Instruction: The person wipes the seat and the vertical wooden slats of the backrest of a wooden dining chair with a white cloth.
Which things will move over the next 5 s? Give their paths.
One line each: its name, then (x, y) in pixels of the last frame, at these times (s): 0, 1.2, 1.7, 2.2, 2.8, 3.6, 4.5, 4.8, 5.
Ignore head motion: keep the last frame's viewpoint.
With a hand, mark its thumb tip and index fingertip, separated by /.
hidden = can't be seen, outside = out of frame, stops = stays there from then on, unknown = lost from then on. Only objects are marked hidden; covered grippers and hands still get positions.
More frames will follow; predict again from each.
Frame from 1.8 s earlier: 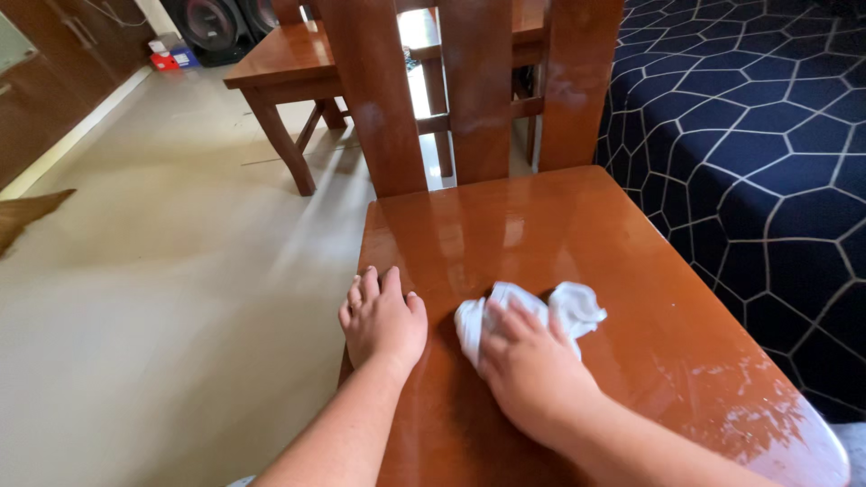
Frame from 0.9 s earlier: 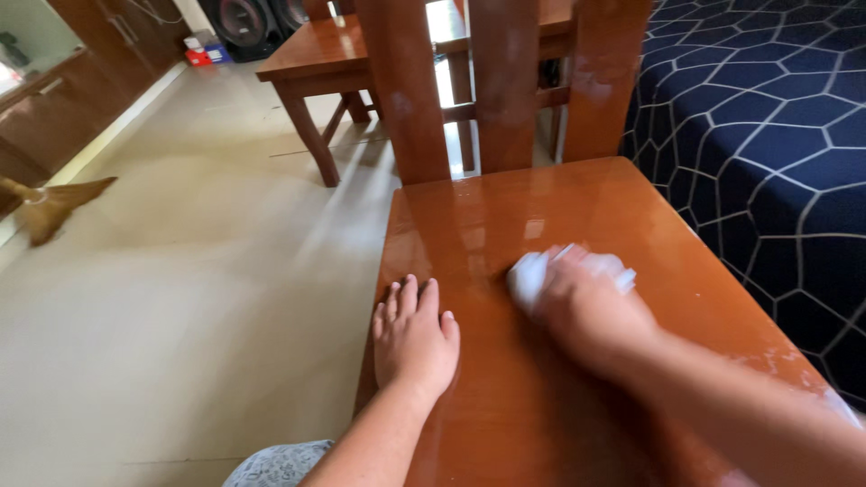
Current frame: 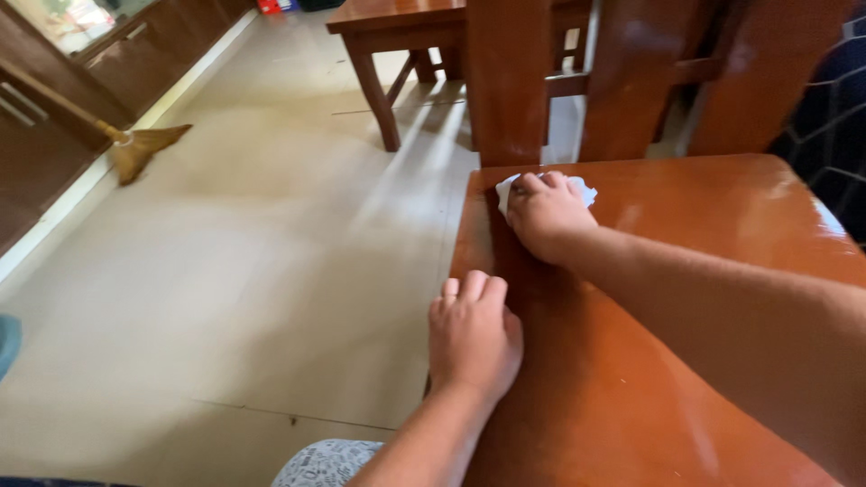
white cloth: (544, 192) (730, 225) (641, 381) (731, 432) outside (802, 227) (763, 196) (691, 360) (821, 330)
left hand: (504, 313)/(501, 301) (551, 321)/(543, 284) (562, 328)/(550, 288) (554, 321)/(541, 279) (538, 314)/(521, 276) (543, 319)/(527, 280) (536, 308)/(514, 267) stops
right hand: (511, 216)/(513, 207) (686, 239)/(688, 231) (599, 428)/(587, 375) outside/(691, 472) outside (770, 265)/(764, 251) (699, 217)/(697, 199) (668, 393)/(664, 350) (784, 369)/(765, 340)

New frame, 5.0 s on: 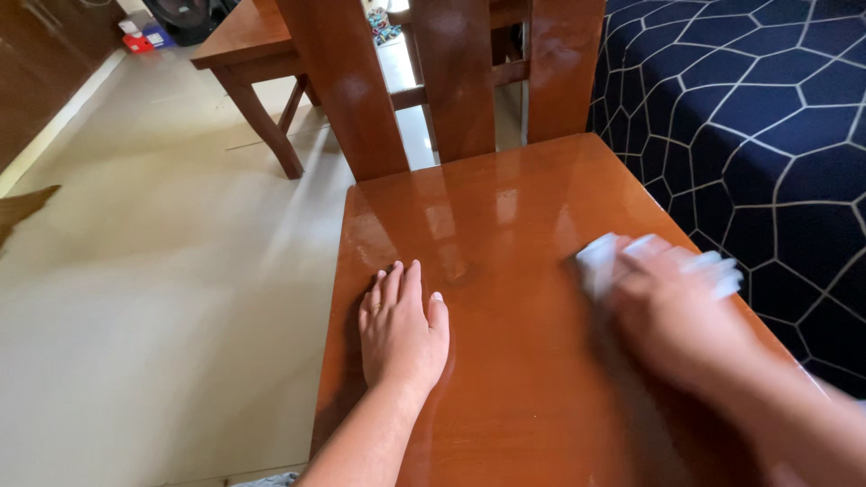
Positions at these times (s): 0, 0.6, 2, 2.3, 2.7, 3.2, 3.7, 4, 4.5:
white cloth: (649, 264) (537, 283) (658, 185) (587, 179) (560, 206) (570, 195) (535, 293) (582, 238) (471, 397)
left hand: (435, 296)/(410, 264) (439, 301)/(415, 269) (438, 293)/(415, 267) (436, 292)/(416, 267) (436, 294)/(412, 267) (430, 289)/(411, 262) (430, 292)/(412, 265) (434, 289)/(415, 265) (418, 283)/(403, 262)
right hand: (632, 301)/(616, 281) (560, 281)/(539, 234) (635, 130)/(635, 143) (639, 103)/(610, 124) (521, 210)/(539, 178) (555, 226)/(534, 202) (532, 328)/(511, 291) (560, 280)/(542, 249) (452, 422)/(434, 388)

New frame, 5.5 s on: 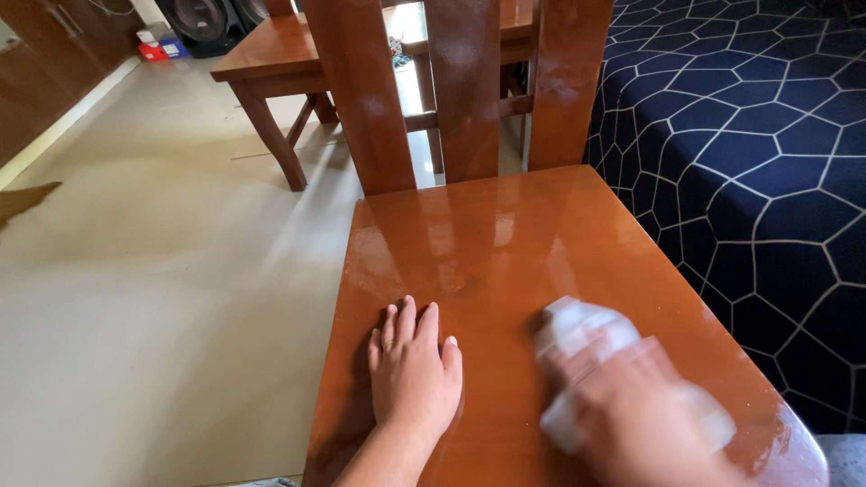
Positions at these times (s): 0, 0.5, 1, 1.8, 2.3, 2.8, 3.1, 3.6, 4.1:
white cloth: (609, 358) (628, 243) (418, 265) (589, 179) (461, 260) (407, 217) (439, 208) (599, 199) (565, 269)
left hand: (449, 341)/(430, 301) (424, 315)/(409, 290) (412, 306)/(389, 277) (417, 308)/(393, 282) (420, 310)/(397, 284) (427, 310)/(390, 277) (424, 308)/(395, 281) (422, 304)/(399, 284) (416, 300)/(398, 282)
right hand: (603, 397)/(574, 340) (606, 272)/(588, 247) (405, 305)/(390, 275) (573, 201)/(565, 184) (456, 289)/(434, 264) (389, 242)/(377, 219) (429, 234)/(416, 212) (568, 218)/(564, 201) (548, 301)/(528, 272)

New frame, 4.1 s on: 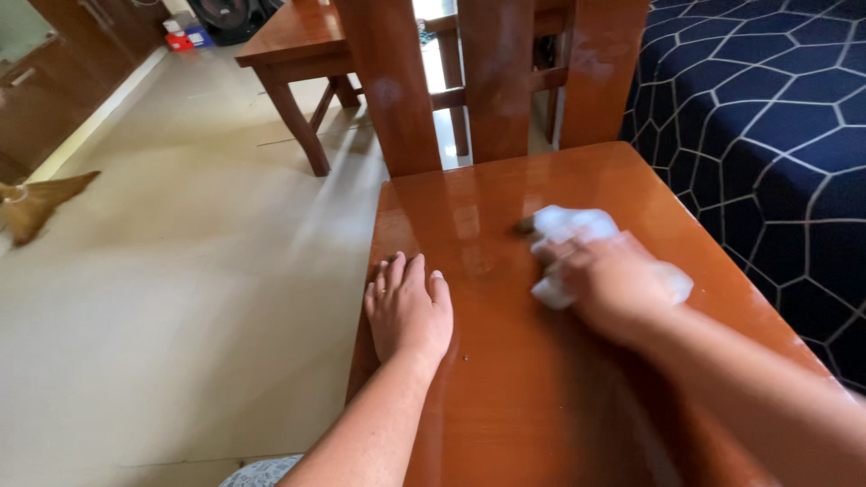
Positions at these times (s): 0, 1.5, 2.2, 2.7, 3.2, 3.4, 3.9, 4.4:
white cloth: (589, 243) (422, 269) (604, 297) (696, 275) (627, 183) (631, 203) (658, 214) (671, 232)
wooden dining chair with slatted back: (517, 221) (517, 221) (517, 221) (517, 221) (519, 225) (511, 228) (530, 219) (544, 218)
left hand: (435, 274)/(417, 257) (355, 300)/(375, 305) (487, 331)/(464, 286) (482, 335)/(462, 290) (396, 336)/(349, 323) (390, 335)/(351, 336) (380, 290)/(343, 278) (388, 237)/(363, 223)
right hand: (570, 276)/(550, 246) (406, 312)/(389, 282) (579, 342)/(556, 294) (661, 312)/(643, 263) (607, 205)/(607, 180) (612, 191)/(634, 173) (644, 205)/(671, 200) (675, 247)/(684, 226)

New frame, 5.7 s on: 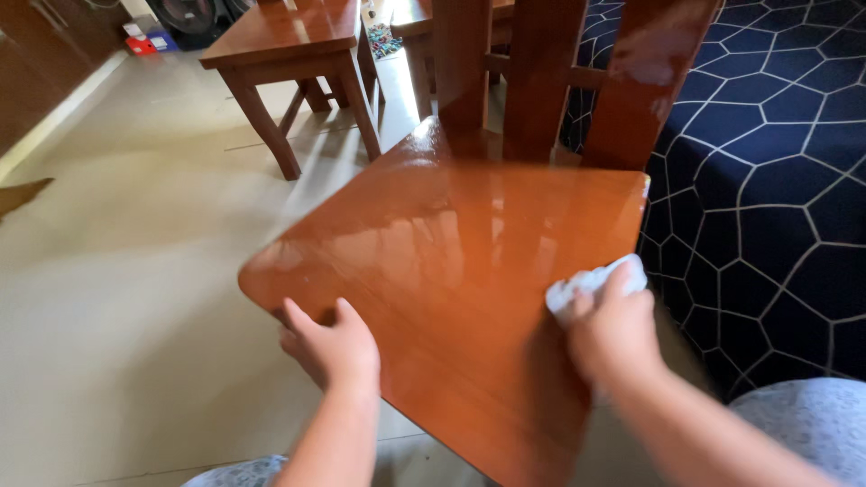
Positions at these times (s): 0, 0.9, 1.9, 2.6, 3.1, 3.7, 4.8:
white cloth: (593, 287) (550, 231) outside (621, 150) (633, 127) outside outside
wooden dining chair with slatted back: (507, 216) (487, 199) (490, 166) stops
left hand: (340, 302)/(282, 304) (549, 327)/(516, 249) (474, 347)/(500, 267) (461, 333)/(496, 262) (463, 327)/(498, 260) (477, 317)/(497, 267) (563, 171)/(551, 95)
right hand: (577, 290)/(619, 260) (550, 260)/(540, 233) (665, 2)/outside (625, 121)/(659, 111) (633, 102)/(665, 94) outside outside

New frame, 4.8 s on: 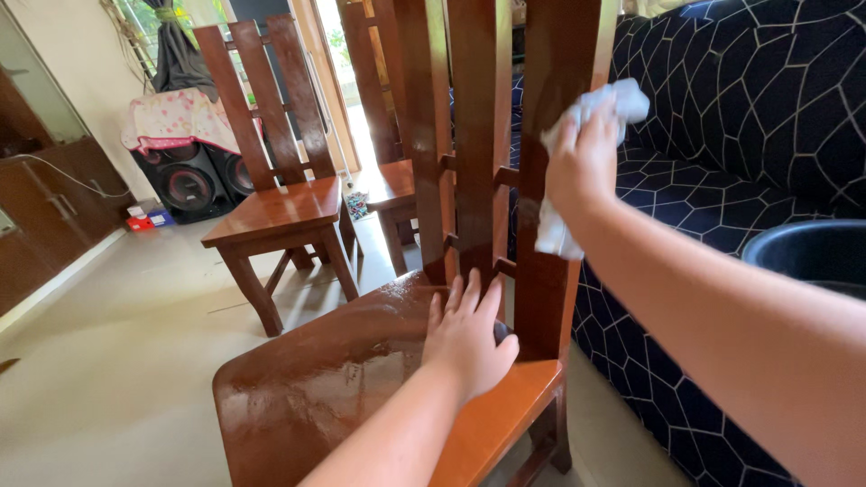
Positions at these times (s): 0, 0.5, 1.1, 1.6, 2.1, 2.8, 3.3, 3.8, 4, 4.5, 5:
white cloth: (589, 129) (604, 98) (591, 99) (600, 114) (586, 247) (561, 326) (546, 369) (601, 194) (588, 205) (611, 210) (603, 267)
wooden dining chair with slatted back: (436, 338) (436, 338) (436, 338) (436, 338) (436, 338) (436, 338) (436, 338) (436, 338) (433, 347) (441, 339) (462, 316)
left hand: (508, 340)/(492, 280) (531, 256)/(513, 192) (540, 181)/(523, 126) (531, 211)/(520, 156) (487, 414)/(473, 368) (491, 420)/(472, 380) (486, 426)/(469, 384) (490, 471)/(491, 401) (475, 460)/(489, 406) (456, 452)/(483, 410) (589, 304)/(543, 251)
right hand: (571, 118)/(604, 97) (577, 99)/(615, 73) (562, 114)/(608, 72) (572, 120)/(624, 85) (570, 247)/(606, 233) (564, 306)/(587, 287) (532, 360)/(547, 364) (559, 191)/(570, 185) (552, 199)/(568, 208) (568, 213)/(591, 206) (616, 224)/(591, 233)

